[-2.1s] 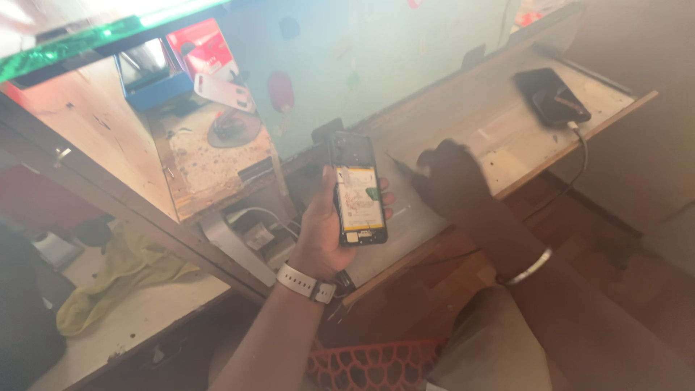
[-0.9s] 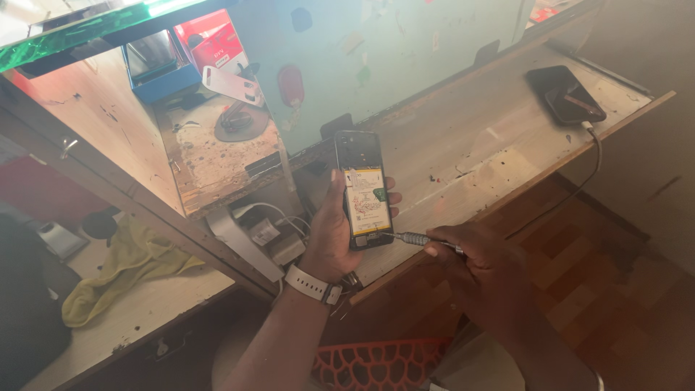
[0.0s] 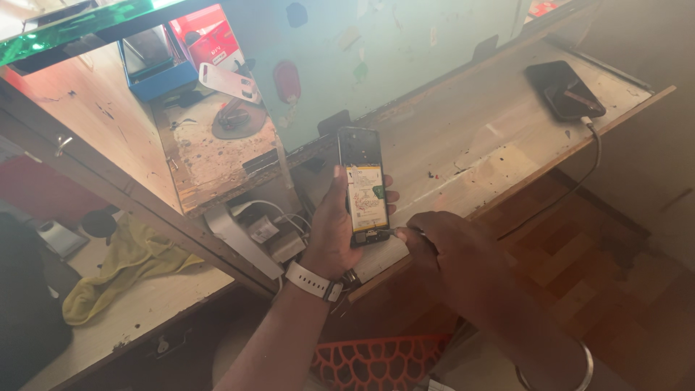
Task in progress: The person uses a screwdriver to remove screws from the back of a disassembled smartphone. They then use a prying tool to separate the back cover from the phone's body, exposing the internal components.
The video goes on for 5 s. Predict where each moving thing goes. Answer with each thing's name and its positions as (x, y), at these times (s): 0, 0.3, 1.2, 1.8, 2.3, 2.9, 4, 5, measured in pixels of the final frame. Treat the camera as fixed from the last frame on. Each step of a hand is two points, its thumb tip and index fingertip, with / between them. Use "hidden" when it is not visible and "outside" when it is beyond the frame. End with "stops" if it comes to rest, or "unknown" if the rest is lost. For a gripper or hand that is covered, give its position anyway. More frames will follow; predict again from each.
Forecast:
opened black smartphone with exposed battery: (364, 186) (364, 188) (360, 212) (363, 221) (355, 174) (368, 182) (372, 189) (365, 189)
small precision screwdriver: (408, 235) (407, 234) (403, 253) (401, 255) (408, 221) (440, 205) (433, 250) (416, 247)
left hand: (335, 168)/(377, 171) (336, 169)/(377, 173) (336, 194)/(374, 203) (341, 203)/(376, 210) (327, 155)/(373, 160) (337, 161)/(389, 171) (343, 165)/(386, 176) (340, 164)/(383, 178)
right hand: (405, 236)/(412, 227) (399, 244)/(402, 226) (404, 257)/(402, 226) (400, 256)/(395, 234) (409, 224)/(405, 199) (444, 210)/(439, 201) (432, 257)/(437, 244) (412, 263)/(409, 231)

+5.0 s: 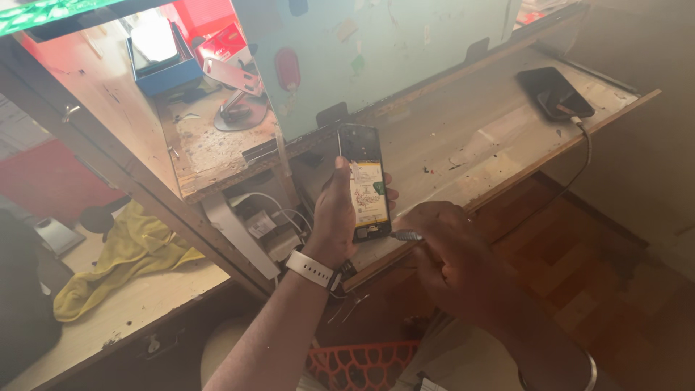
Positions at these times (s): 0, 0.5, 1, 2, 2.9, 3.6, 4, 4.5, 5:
opened black smartphone with exposed battery: (364, 182) (364, 180) (368, 182) (373, 185) (372, 184) (372, 184) (372, 185) (377, 189) (378, 188)
small precision screwdriver: (413, 237) (417, 236) (424, 237) (438, 221) (424, 242) (425, 235) (427, 239) (433, 211) (422, 247)
right hand: (409, 252)/(406, 220) (417, 243)/(408, 216) (424, 242)/(428, 226) (438, 225)/(448, 214) (423, 244)/(414, 235) (414, 248)/(418, 214) (426, 242)/(428, 231) (433, 216)/(430, 208) (424, 252)/(426, 241)

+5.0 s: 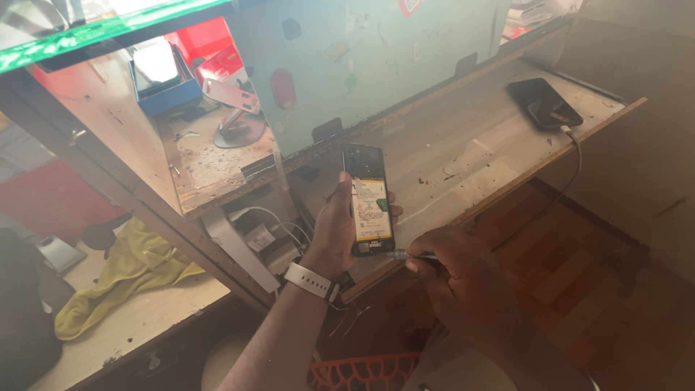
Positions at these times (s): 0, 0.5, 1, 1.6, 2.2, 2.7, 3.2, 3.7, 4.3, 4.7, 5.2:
small precision screwdriver: (412, 256) (406, 253) (397, 256) (403, 253) (421, 222) (399, 252) (393, 249) (384, 245) (388, 246) (383, 246) (426, 229)
right hand: (413, 261)/(415, 250) (397, 262)/(403, 248) (395, 267)/(388, 245) (394, 264)/(398, 238) (421, 228)/(418, 217) (400, 261)/(403, 243) (395, 258)/(390, 247) (373, 253)/(377, 229) (381, 249)/(382, 224) (387, 255)/(384, 227) (438, 237)/(427, 227)

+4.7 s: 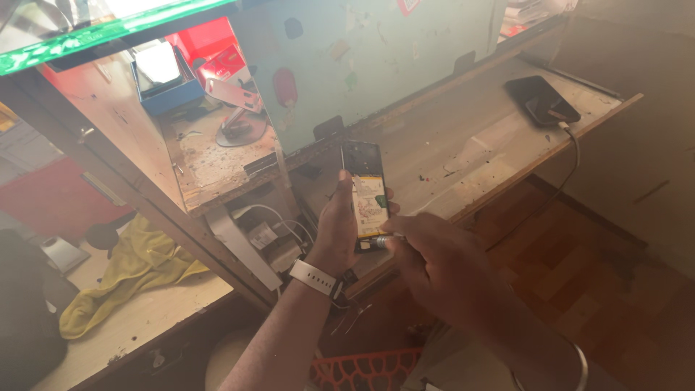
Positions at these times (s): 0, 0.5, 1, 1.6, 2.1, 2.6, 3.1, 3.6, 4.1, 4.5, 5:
small precision screwdriver: (387, 241) (429, 225) (432, 219) (399, 249) (393, 248) (388, 248) (391, 250) (379, 253) stops
right hand: (390, 250)/(387, 222) (441, 232)/(430, 222) (435, 224)/(431, 214) (406, 257)/(402, 246) (393, 264)/(380, 243) (385, 255)/(387, 244) (386, 258)/(389, 243) (376, 269)/(374, 239) (382, 254)/(383, 236) (386, 255)/(377, 234) (382, 255)/(384, 238)

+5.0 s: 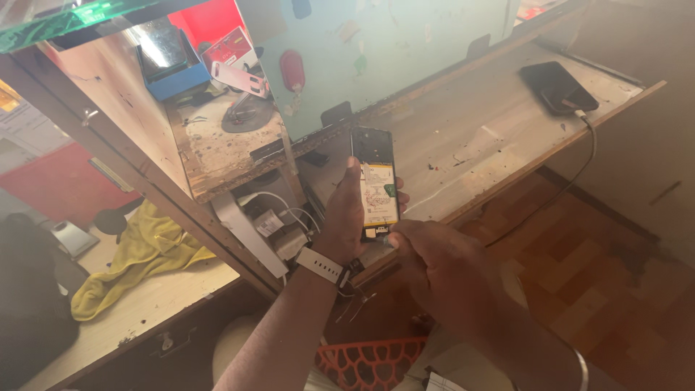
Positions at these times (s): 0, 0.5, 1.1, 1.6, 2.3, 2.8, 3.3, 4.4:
small precision screwdriver: (393, 242) (398, 244) (406, 241) (396, 240) (391, 241) (401, 238) (399, 240) (446, 206)
right hand: (392, 245)/(394, 229) (391, 257)/(394, 232) (406, 253)/(409, 232) (393, 256)/(390, 243) (387, 255)/(385, 225) (401, 245)/(395, 218) (403, 244)/(403, 225) (452, 210)/(445, 202)

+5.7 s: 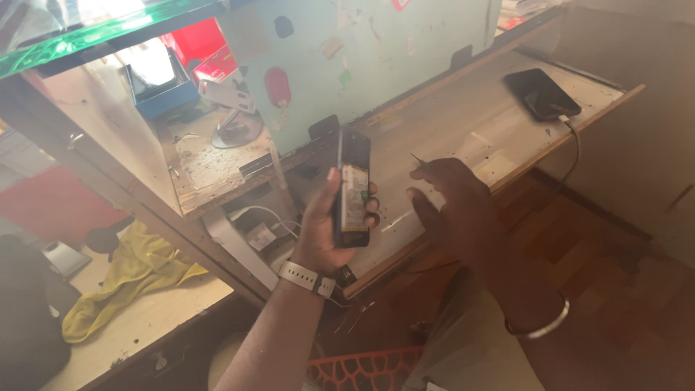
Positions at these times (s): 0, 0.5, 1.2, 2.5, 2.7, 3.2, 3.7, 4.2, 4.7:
opened black smartphone with exposed battery: (352, 188) (378, 209) (375, 217) (375, 222) (374, 220) (377, 207) (383, 195) (365, 195) (366, 192)
left hand: (330, 170)/(359, 172) (381, 193)/(386, 172) (384, 195)/(391, 176) (381, 198)/(390, 177) (383, 200)/(391, 177) (376, 192)/(388, 174) (379, 197)/(388, 175) (361, 183)/(373, 179) (361, 187)/(359, 165)
right hand: (413, 193)/(417, 179) (392, 210)/(397, 182) (393, 208)/(400, 202) (386, 234)/(389, 212) (387, 225)/(395, 224) (372, 264)/(387, 243) (367, 266)/(360, 262) (361, 261)/(369, 223) (370, 252)/(376, 243)

